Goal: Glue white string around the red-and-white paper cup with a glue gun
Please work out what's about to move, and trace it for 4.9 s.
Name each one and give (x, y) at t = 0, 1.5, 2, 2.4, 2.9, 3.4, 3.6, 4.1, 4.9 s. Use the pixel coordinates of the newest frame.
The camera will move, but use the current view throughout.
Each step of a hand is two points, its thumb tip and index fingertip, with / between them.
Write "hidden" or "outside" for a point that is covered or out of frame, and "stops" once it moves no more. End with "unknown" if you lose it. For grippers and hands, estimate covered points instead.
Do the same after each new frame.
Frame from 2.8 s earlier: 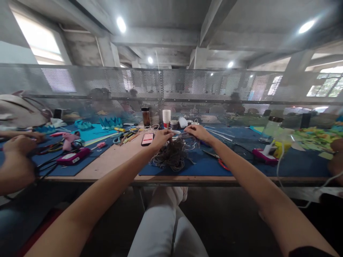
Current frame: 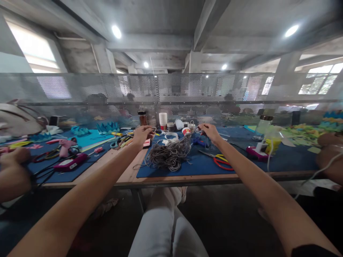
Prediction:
left hand: (154, 129)/(153, 128) (164, 127)/(170, 134) (171, 123)/(174, 130) (171, 121)/(174, 128) (171, 144)/(172, 141) (168, 143)/(169, 141) (178, 160)/(177, 154) (170, 152)/(169, 152) (171, 154)/(173, 152)
right hand: (198, 124)/(198, 128) (212, 114)/(213, 118) (168, 141)/(168, 133) (169, 140)/(168, 137) (182, 131)/(180, 133) (189, 155)/(189, 155) (187, 161)/(189, 160) (196, 140)/(195, 142) (177, 140)/(176, 140)

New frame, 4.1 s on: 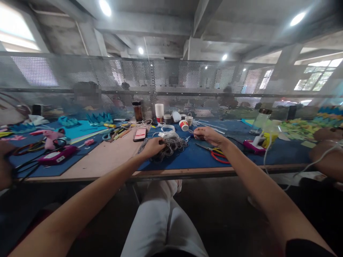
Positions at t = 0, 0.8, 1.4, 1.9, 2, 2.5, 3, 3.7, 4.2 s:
left hand: (166, 144)/(166, 145) (168, 147)/(169, 145) (160, 139)/(164, 139) (160, 140)/(161, 141) (158, 138)/(159, 139) (155, 135)/(157, 137) (158, 143)/(158, 137) (160, 142)/(161, 137) (153, 137)/(156, 136)
right hand: (194, 132)/(193, 135) (173, 132)/(173, 132) (173, 143)/(170, 140) (188, 124)/(187, 125) (192, 122)/(190, 123) (166, 143)/(164, 139) (180, 125)/(179, 127) (180, 123)/(176, 126) (168, 141)/(167, 134)

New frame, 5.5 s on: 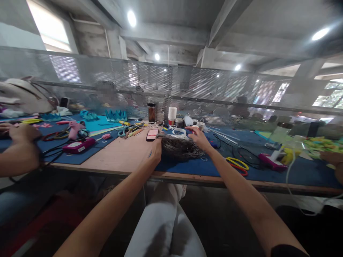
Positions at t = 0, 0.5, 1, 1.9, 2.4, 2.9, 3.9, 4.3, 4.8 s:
tangled bundle of grey string: (179, 148) (181, 145) (181, 146) (178, 150) (182, 146) (182, 145) (184, 148) (183, 148) (172, 145)
right hand: (188, 136)/(184, 130) (188, 126)/(186, 129) (199, 127)/(196, 127) (178, 145)/(176, 143) (186, 131)/(184, 134) (191, 130)/(187, 131) (186, 136)/(184, 134) (195, 128)/(193, 129) (179, 145)/(177, 135)

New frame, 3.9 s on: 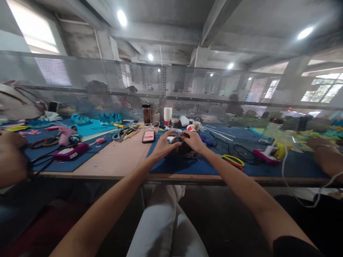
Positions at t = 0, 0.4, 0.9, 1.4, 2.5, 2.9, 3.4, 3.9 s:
tangled bundle of grey string: (181, 148) (180, 148) (169, 146) (179, 144) (174, 147) (168, 146) (176, 145) (175, 146)
left hand: (179, 143)/(176, 133) (167, 129)/(166, 132) (161, 128)/(167, 127) (175, 149)/(174, 136) (157, 131)/(159, 124) (160, 132)/(161, 124) (160, 133)/(160, 136) (154, 130)/(155, 132)
right hand: (182, 137)/(180, 134) (191, 127)/(189, 129) (176, 146)/(173, 135) (180, 123)/(176, 131) (197, 122)/(196, 124) (169, 137)/(167, 134) (180, 119)/(177, 120) (194, 123)/(192, 123)

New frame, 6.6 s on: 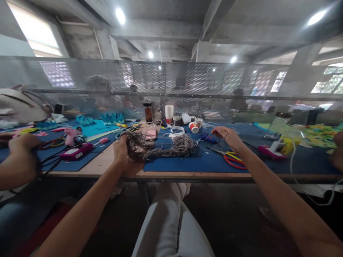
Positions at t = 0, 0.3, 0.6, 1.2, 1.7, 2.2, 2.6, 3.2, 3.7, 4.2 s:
tangled bundle of grey string: (161, 147) (164, 148) (167, 149) (164, 148) (161, 149) (164, 147) (170, 148) (175, 148) (173, 149) (169, 150)
right hand: (216, 128)/(215, 132) (226, 115)/(214, 124) (223, 116)/(211, 125) (252, 114)/(229, 123) (215, 164)/(208, 165) (181, 142)/(178, 137) (183, 139)/(183, 134) unknown

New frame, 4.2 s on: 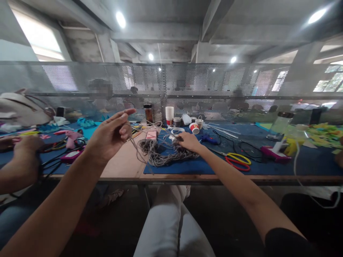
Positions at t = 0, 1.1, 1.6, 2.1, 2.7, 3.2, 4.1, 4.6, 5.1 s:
tangled bundle of grey string: (169, 151) (169, 151) (171, 151) (173, 152) (174, 152) (175, 153) (176, 152) (177, 149) (175, 148)
left hand: (128, 117)/(135, 110) (120, 110)/(125, 100) (112, 124)/(116, 121) (176, 137)/(177, 133) (181, 142)/(178, 145) (168, 141)/(166, 144) (183, 140)/(182, 142) (178, 146)/(179, 148) (174, 148)/(176, 149)
right hand: (177, 142)/(177, 139) (152, 143)/(152, 129) (186, 138)/(188, 141) (179, 139)/(179, 142) (183, 139)/(188, 145) (190, 140)/(194, 144) (186, 140)/(188, 143) (220, 145)/(220, 146) (228, 159)/(235, 159)

